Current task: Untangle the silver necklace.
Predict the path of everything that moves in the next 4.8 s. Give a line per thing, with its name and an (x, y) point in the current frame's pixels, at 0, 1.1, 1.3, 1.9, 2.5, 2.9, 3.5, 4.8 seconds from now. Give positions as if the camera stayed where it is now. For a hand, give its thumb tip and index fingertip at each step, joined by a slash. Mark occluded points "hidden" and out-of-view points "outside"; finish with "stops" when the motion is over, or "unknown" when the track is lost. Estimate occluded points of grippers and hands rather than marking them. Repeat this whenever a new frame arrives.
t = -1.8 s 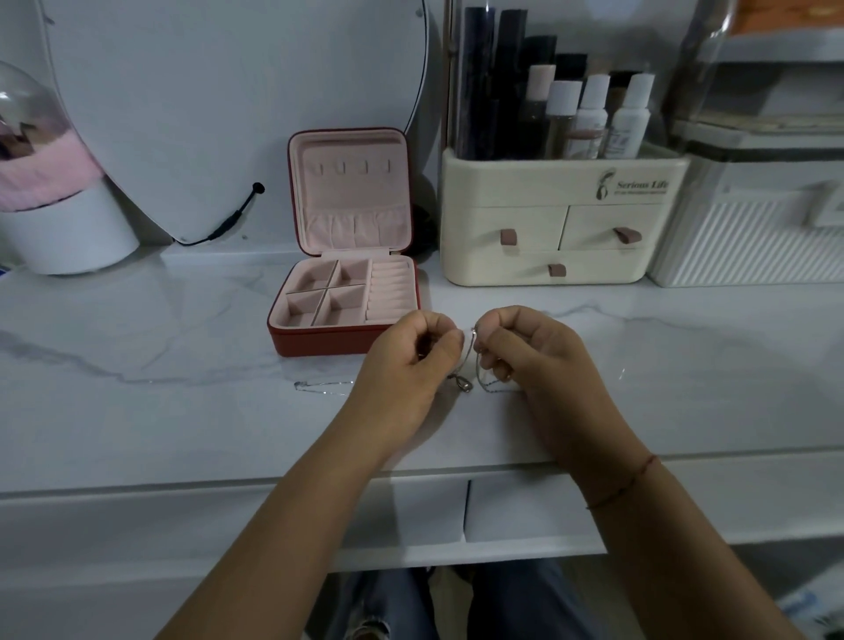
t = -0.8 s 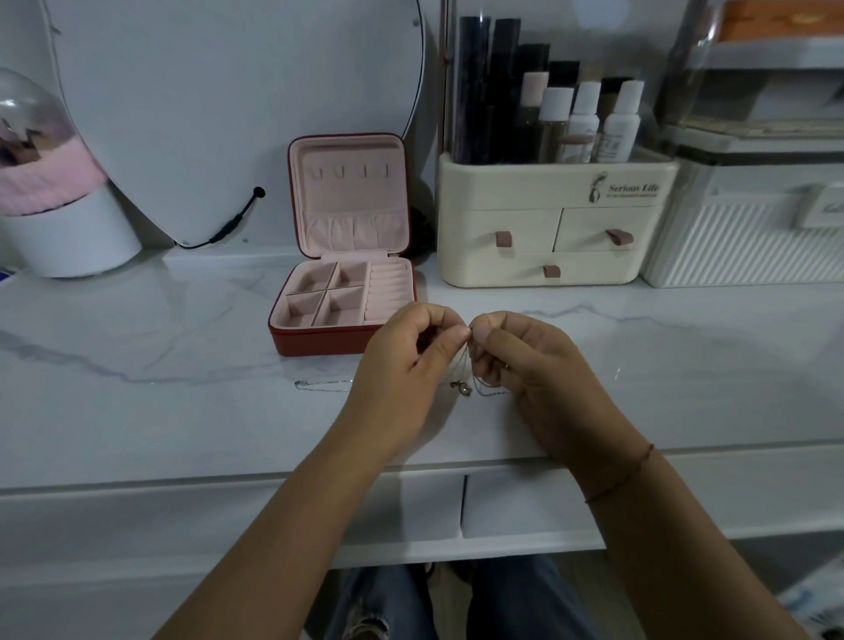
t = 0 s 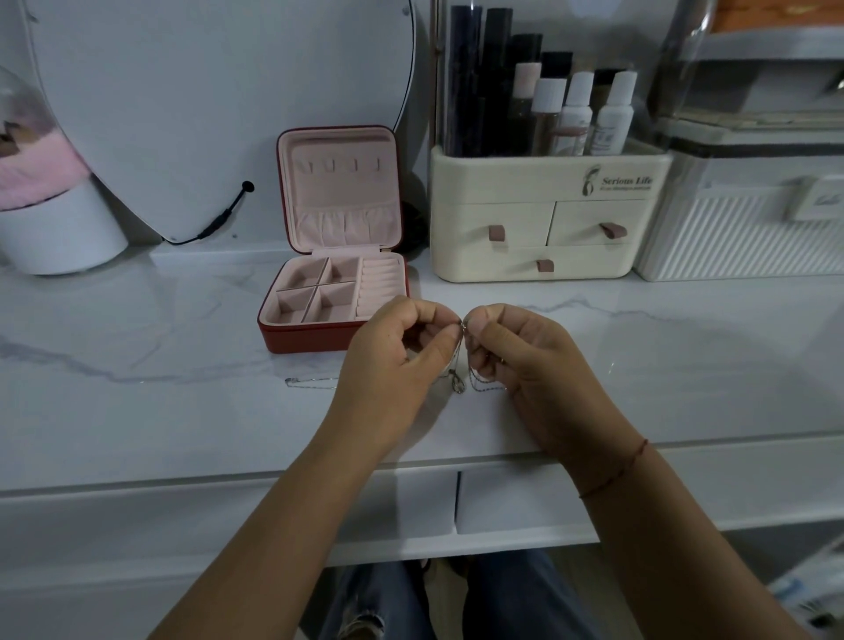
silver necklace with small charm: (471, 369) (471, 368) (471, 367) (462, 368) (473, 372) (464, 374) (444, 372) (473, 382)
left hand: (456, 328)/(460, 322) (454, 329)/(452, 325) (458, 322)/(463, 323) (447, 332)/(452, 328) (454, 334)/(462, 333) (459, 332)/(460, 326) (440, 349)/(429, 351) (457, 338)/(462, 328)
right hand: (472, 325)/(464, 338) (466, 327)/(459, 333) (468, 322)/(463, 328) (456, 335)/(454, 337) (470, 317)/(463, 328) (463, 331)/(461, 331) (446, 353)/(452, 350) (464, 330)/(461, 338)

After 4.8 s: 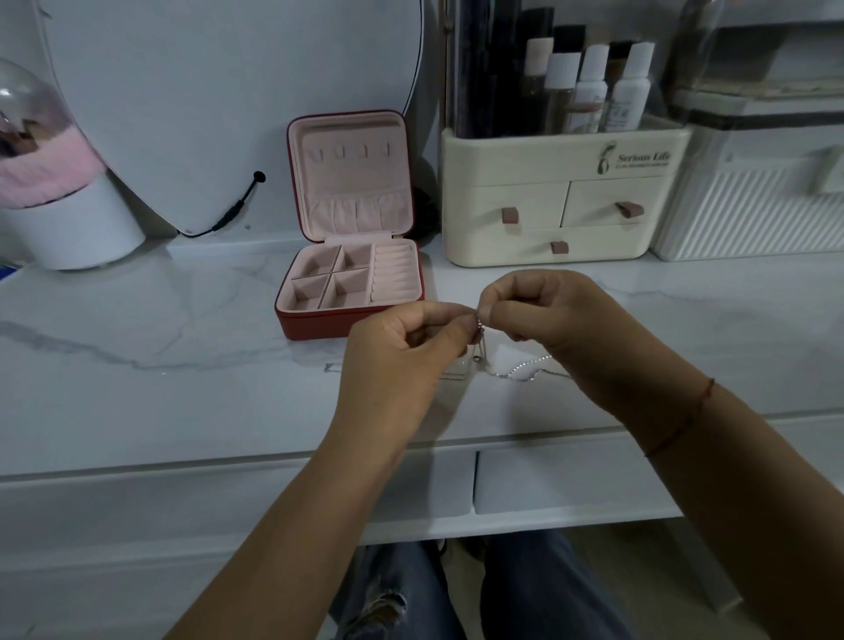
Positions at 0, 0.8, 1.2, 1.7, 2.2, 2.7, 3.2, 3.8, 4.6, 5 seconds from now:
silver necklace with small charm: (491, 363) (475, 361) (465, 372) (448, 370) (435, 381) (437, 364) (458, 349) (467, 333) (459, 342) (454, 347)
silver necklace with round pendant: (477, 355) (460, 345) (452, 309) (427, 320) (433, 393) (432, 374) (454, 294) (452, 256) (441, 271) (445, 279)
left hand: (473, 319)/(479, 309) (454, 329)/(456, 338) (427, 317)/(449, 336) (404, 327)/(401, 329) (392, 317)/(395, 322) (414, 253)/(424, 256) (408, 264)/(431, 242) (442, 248)/(455, 239) (426, 252)/(438, 273) (430, 250)/(445, 254)
right hand: (480, 312)/(478, 319) (481, 293)/(479, 307) (505, 268)/(510, 267) (466, 298)/(452, 298) (448, 353)/(435, 345) (431, 347)/(422, 336) (453, 283)/(449, 289) (453, 243)/(445, 250) (470, 253)/(443, 254) (439, 267)/(433, 277)

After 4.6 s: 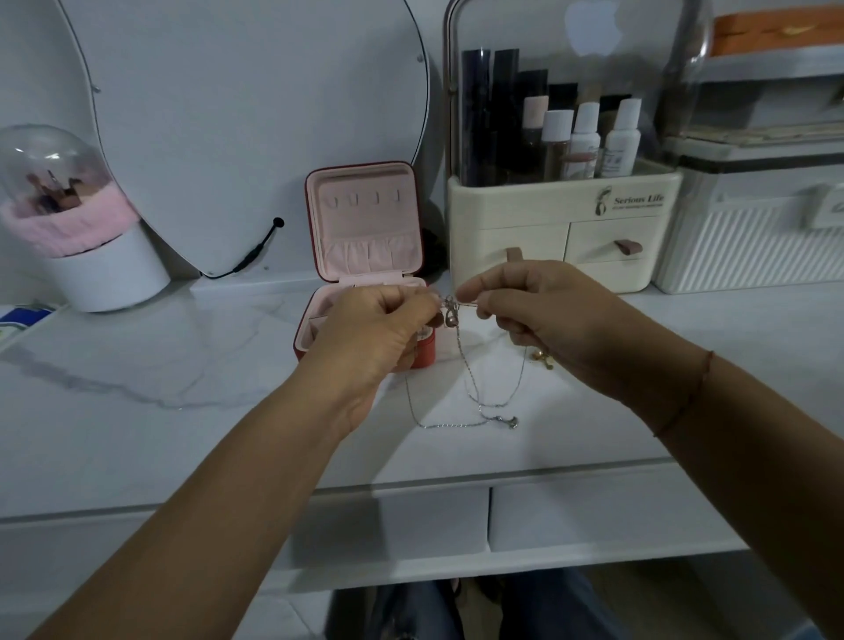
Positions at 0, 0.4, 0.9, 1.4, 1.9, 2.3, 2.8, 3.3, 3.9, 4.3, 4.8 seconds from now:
silver necklace with round pendant: (451, 313) (456, 320) (465, 317) (458, 330) (462, 326) (475, 335) (443, 326) (443, 338) (432, 319) (452, 357) (432, 381)
left hand: (437, 295)/(449, 315) (440, 294)/(454, 297) (452, 321)/(457, 334) (424, 291)/(421, 297) (450, 327)/(451, 326) (474, 343)/(467, 352) (441, 315)/(414, 329) (442, 329)/(436, 341) (426, 317)/(439, 310) (422, 324)/(423, 318) (447, 346)/(446, 361)
right hand: (478, 296)/(453, 297) (449, 310)/(444, 319) (465, 294)/(466, 304) (457, 323)/(466, 353) (468, 292)/(482, 322) (467, 296)/(497, 334) (494, 284)/(492, 303) (480, 311)/(451, 307) (482, 311)/(458, 307) (485, 303)/(460, 300) (488, 309)/(455, 296)

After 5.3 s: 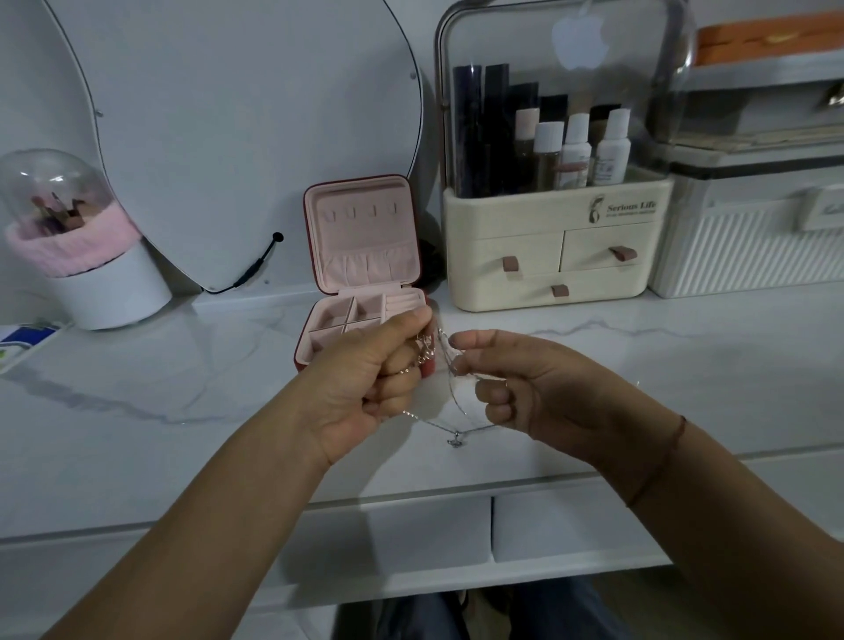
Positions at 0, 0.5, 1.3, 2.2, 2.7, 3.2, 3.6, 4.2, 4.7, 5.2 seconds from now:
silver necklace with small charm: (452, 399) (432, 413) (450, 418) (441, 398) (418, 404) (444, 407) (437, 382) (445, 387) (436, 398) (450, 379)
silver necklace with round pendant: (425, 350) (430, 349) (476, 376) (441, 352) (425, 353) (446, 358) (465, 368) (454, 366) (449, 376) (464, 351)
left hand: (429, 308)/(421, 330) (438, 300)/(436, 328) (433, 332)/(424, 333) (429, 332)/(437, 337) (418, 321)/(433, 335) (440, 331)/(448, 347) (446, 345)/(449, 351) (445, 339)/(452, 357) (443, 345)/(451, 359) (434, 341)/(453, 355)
right hand: (458, 365)/(445, 346) (439, 367)/(432, 359) (483, 305)/(483, 318) (474, 303)/(473, 331) (463, 346)/(454, 352) (449, 358)/(437, 354) (463, 338)/(462, 335) (470, 350)/(462, 357) (472, 344)/(464, 402) (465, 368)/(467, 304)

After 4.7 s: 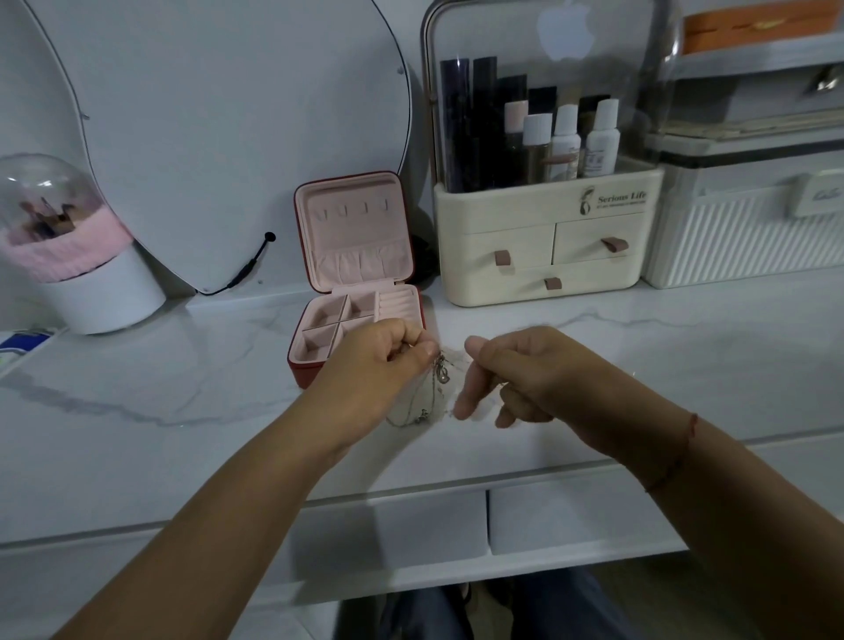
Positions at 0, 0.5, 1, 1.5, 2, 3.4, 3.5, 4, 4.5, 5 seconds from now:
silver necklace with small charm: (429, 393) (442, 374) (441, 394) (439, 386) (428, 391) (462, 360) (465, 373) (462, 361) (497, 355) (546, 298)
silver necklace with round pendant: (442, 371) (456, 346) (453, 378) (444, 368) (441, 373) (401, 422) (398, 422) (378, 379) (402, 432) (374, 406)
left hand: (434, 340)/(443, 354) (426, 337)/(445, 350) (452, 349)/(454, 354) (441, 346)/(444, 351) (439, 340)/(448, 343) (423, 360)/(415, 367) (403, 356)/(402, 362) (361, 344)/(369, 350) (408, 374)/(414, 353) (352, 370)/(369, 363)
right hand: (463, 339)/(457, 396) (457, 363)/(458, 299) (455, 374)/(467, 295) (461, 355)/(475, 300) (447, 355)/(444, 355) (531, 298)/(526, 301) (532, 303)/(523, 301) (598, 299)/(577, 288) (606, 266)/(566, 237) (647, 226)/(587, 208)

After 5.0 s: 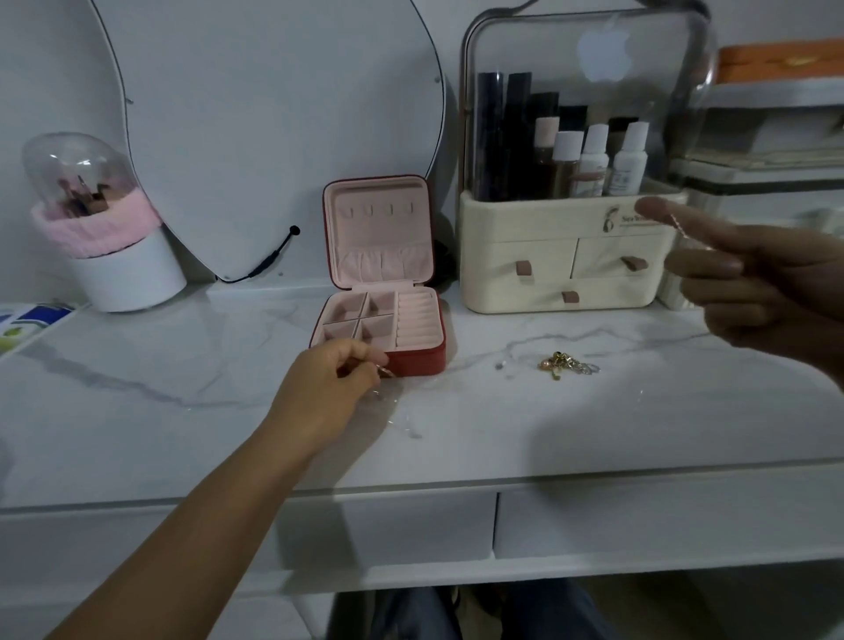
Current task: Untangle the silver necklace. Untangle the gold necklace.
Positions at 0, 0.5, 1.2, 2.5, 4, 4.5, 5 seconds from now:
silver necklace with small charm: (567, 310) (809, 382) (725, 275) (694, 264) (664, 383) (658, 378) (658, 378)
silver necklace with round pendant: (389, 402) (327, 400) (461, 393) stops
left hand: (372, 366)/(390, 359) (350, 357)/(366, 347) (671, 217)/(662, 213) (659, 152)/(654, 165) (661, 337)/(641, 321) (621, 307)/(606, 293) (412, 379)/(420, 369)
right hand: (672, 247)/(615, 226) (723, 292)/(645, 285) (722, 165)/(732, 191) (704, 370)/(690, 374) (739, 457)/(735, 410) (718, 462)/(702, 420) (452, 388)/(459, 366)

